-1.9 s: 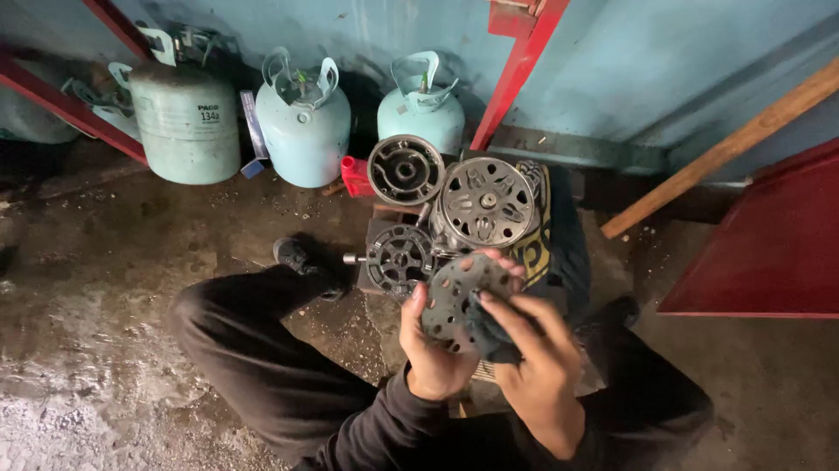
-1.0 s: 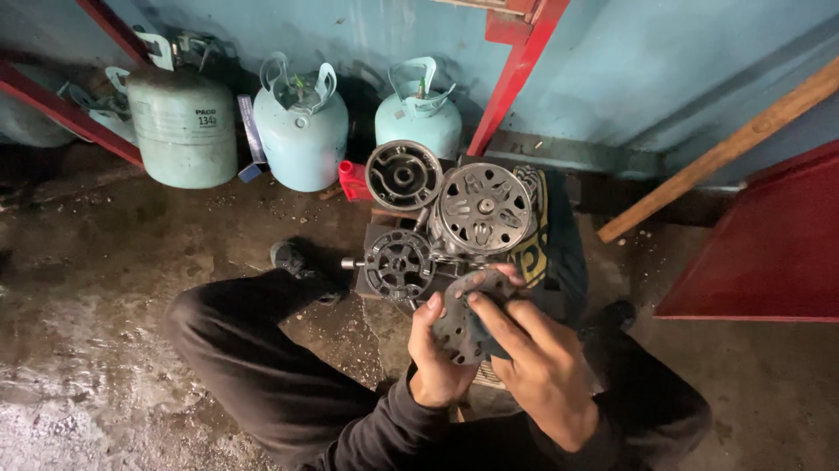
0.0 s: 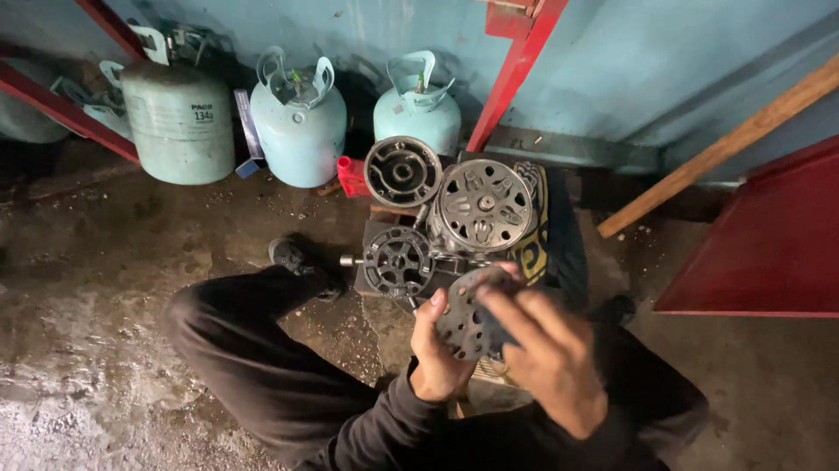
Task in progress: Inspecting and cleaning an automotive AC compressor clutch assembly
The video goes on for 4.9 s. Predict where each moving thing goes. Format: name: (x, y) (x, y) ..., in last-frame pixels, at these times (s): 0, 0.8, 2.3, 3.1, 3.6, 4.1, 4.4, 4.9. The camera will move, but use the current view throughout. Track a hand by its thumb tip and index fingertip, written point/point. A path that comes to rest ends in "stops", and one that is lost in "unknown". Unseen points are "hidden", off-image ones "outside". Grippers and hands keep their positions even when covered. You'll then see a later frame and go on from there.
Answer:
round perforated metal plate: (472, 313) (472, 316) (497, 337) (494, 296) (467, 301) (454, 299) (463, 309) (459, 313)
dark cloth rag with yellow print: (499, 328) (535, 304) (552, 344) (495, 338) (522, 320) (506, 326) (518, 320) (590, 293)
left hand: (440, 295)/(503, 267) (440, 313)/(497, 275) (438, 344)/(543, 289) (453, 284)/(518, 268) (425, 281)/(496, 252) (414, 290)/(474, 255) (428, 300)/(496, 261) (424, 319)/(471, 251)
right hand: (513, 317)/(483, 290) (516, 291)/(518, 269) (520, 330)/(524, 320) (464, 327)/(461, 316) (517, 335)/(502, 300) (479, 337)/(477, 306) (495, 321)/(490, 296) (619, 246)/(640, 232)

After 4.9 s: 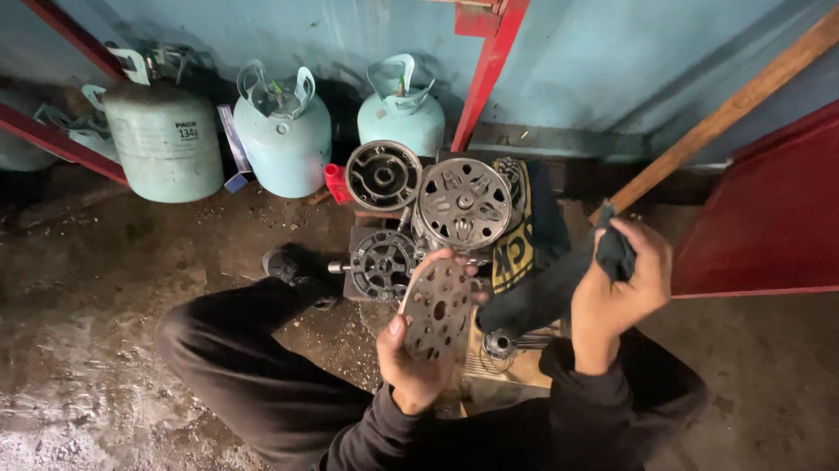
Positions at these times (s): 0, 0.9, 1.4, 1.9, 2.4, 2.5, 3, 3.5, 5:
round perforated metal plate: (438, 311) (476, 284) (501, 272) (499, 274) (523, 288) (530, 289) (611, 294) (526, 286) (481, 272)
dark cloth rag with yellow print: (557, 284) (535, 234) stops
left hand: (403, 319)/(449, 250) (502, 317)/(457, 229) (343, 282)/(347, 313) (408, 288)/(373, 249) (484, 317)/(476, 269) (495, 321)/(483, 275) (538, 343)/(519, 322) (482, 298)/(483, 268) (437, 307)/(430, 239)
right hand: (597, 236)/(616, 221) (496, 316)/(497, 314) (533, 283)/(541, 301) (531, 282)/(525, 278) (552, 290)/(542, 281) (560, 290)/(552, 284) (603, 301)/(599, 290) (570, 289)/(565, 275) (509, 302)/(513, 287)

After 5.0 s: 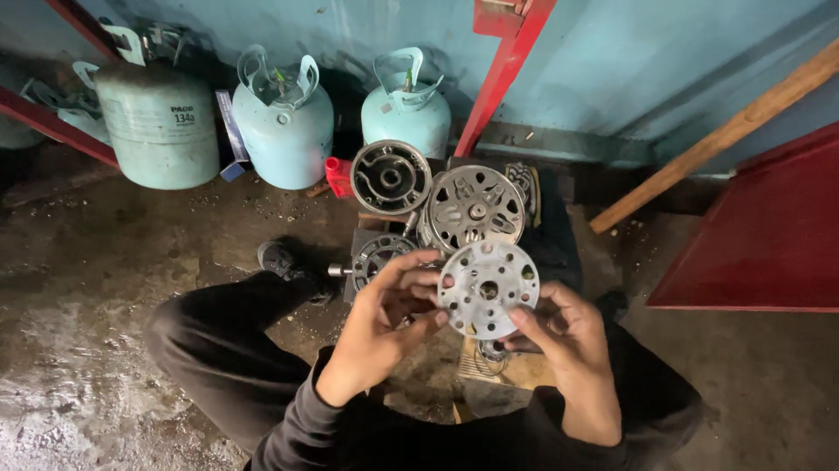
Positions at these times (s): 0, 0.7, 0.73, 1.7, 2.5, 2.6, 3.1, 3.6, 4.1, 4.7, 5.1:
round perforated metal plate: (489, 289) (492, 278) (492, 278) (486, 278) (485, 277) (486, 279) (476, 305) (479, 291) (477, 278) (484, 209) (485, 210)
left hand: (444, 326)/(440, 255) (447, 311)/(450, 275) (448, 314)/(449, 272) (442, 306)/(439, 266) (442, 306)/(442, 266) (442, 308)/(442, 267) (432, 307)/(429, 307) (433, 291)/(429, 292) (429, 282)/(430, 275) (438, 207)/(435, 207) (438, 211)/(436, 206)
right hand: (516, 320)/(519, 304) (515, 309)/(522, 297) (516, 310)/(522, 298) (534, 302)/(522, 305) (527, 304)/(520, 298) (528, 305)/(520, 297) (515, 316)/(512, 314) (519, 307)/(516, 302) (520, 286)/(519, 282) (521, 218)/(528, 200) (526, 220)/(533, 198)

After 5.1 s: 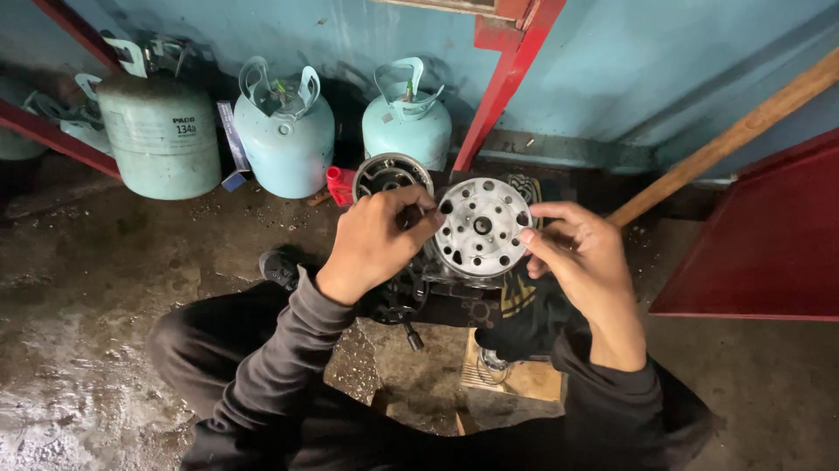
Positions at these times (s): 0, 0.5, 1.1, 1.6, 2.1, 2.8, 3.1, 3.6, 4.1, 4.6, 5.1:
left hand: (435, 228)/(433, 221) (437, 222)/(437, 217) (439, 223)/(441, 215) (441, 220)/(441, 212) (445, 220)/(446, 204) stops

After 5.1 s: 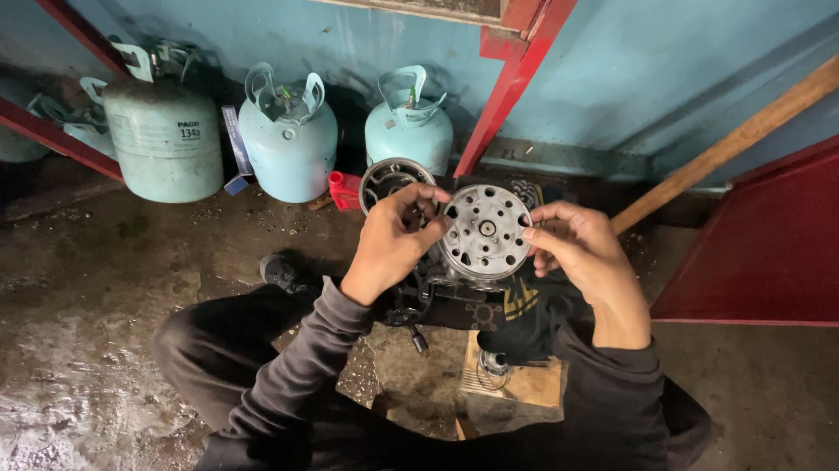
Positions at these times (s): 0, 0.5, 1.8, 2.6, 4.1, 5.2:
left hand: (445, 224)/(448, 202) (444, 236)/(449, 206) (445, 237)/(450, 205) (446, 264)/(448, 209) (475, 286)/(476, 192) (455, 297)/(451, 180)
right hand: (526, 232)/(528, 219) (529, 235)/(533, 223) (530, 240)/(534, 239) (529, 231)/(521, 227) (524, 234)/(515, 235) (480, 288)/(479, 191)

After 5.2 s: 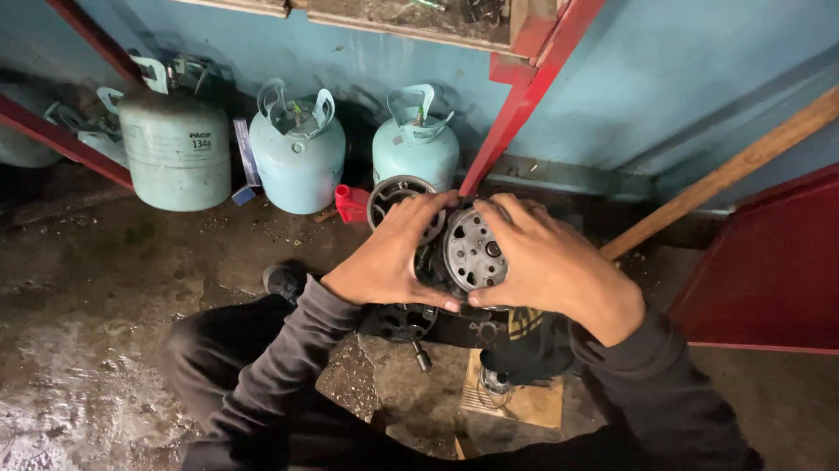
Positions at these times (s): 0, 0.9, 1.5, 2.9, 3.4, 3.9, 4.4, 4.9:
round perforated metal plate: (488, 249) (487, 244) (489, 242) (489, 233) (494, 219) (533, 186) (551, 198) (568, 200)
left hand: (456, 309)/(455, 194) (455, 294)/(448, 210) (460, 278)/(456, 217) (452, 235)/(462, 241) (452, 227)/(454, 230) (454, 216)/(456, 216) (461, 281)/(468, 252) (448, 286)/(430, 269)
right hand: (480, 301)/(482, 206) (476, 286)/(477, 199) (480, 288)/(480, 196) (487, 286)/(478, 187) (538, 226)/(534, 227) (582, 200)/(574, 199) (599, 215)/(591, 217) (615, 220)/(607, 218)

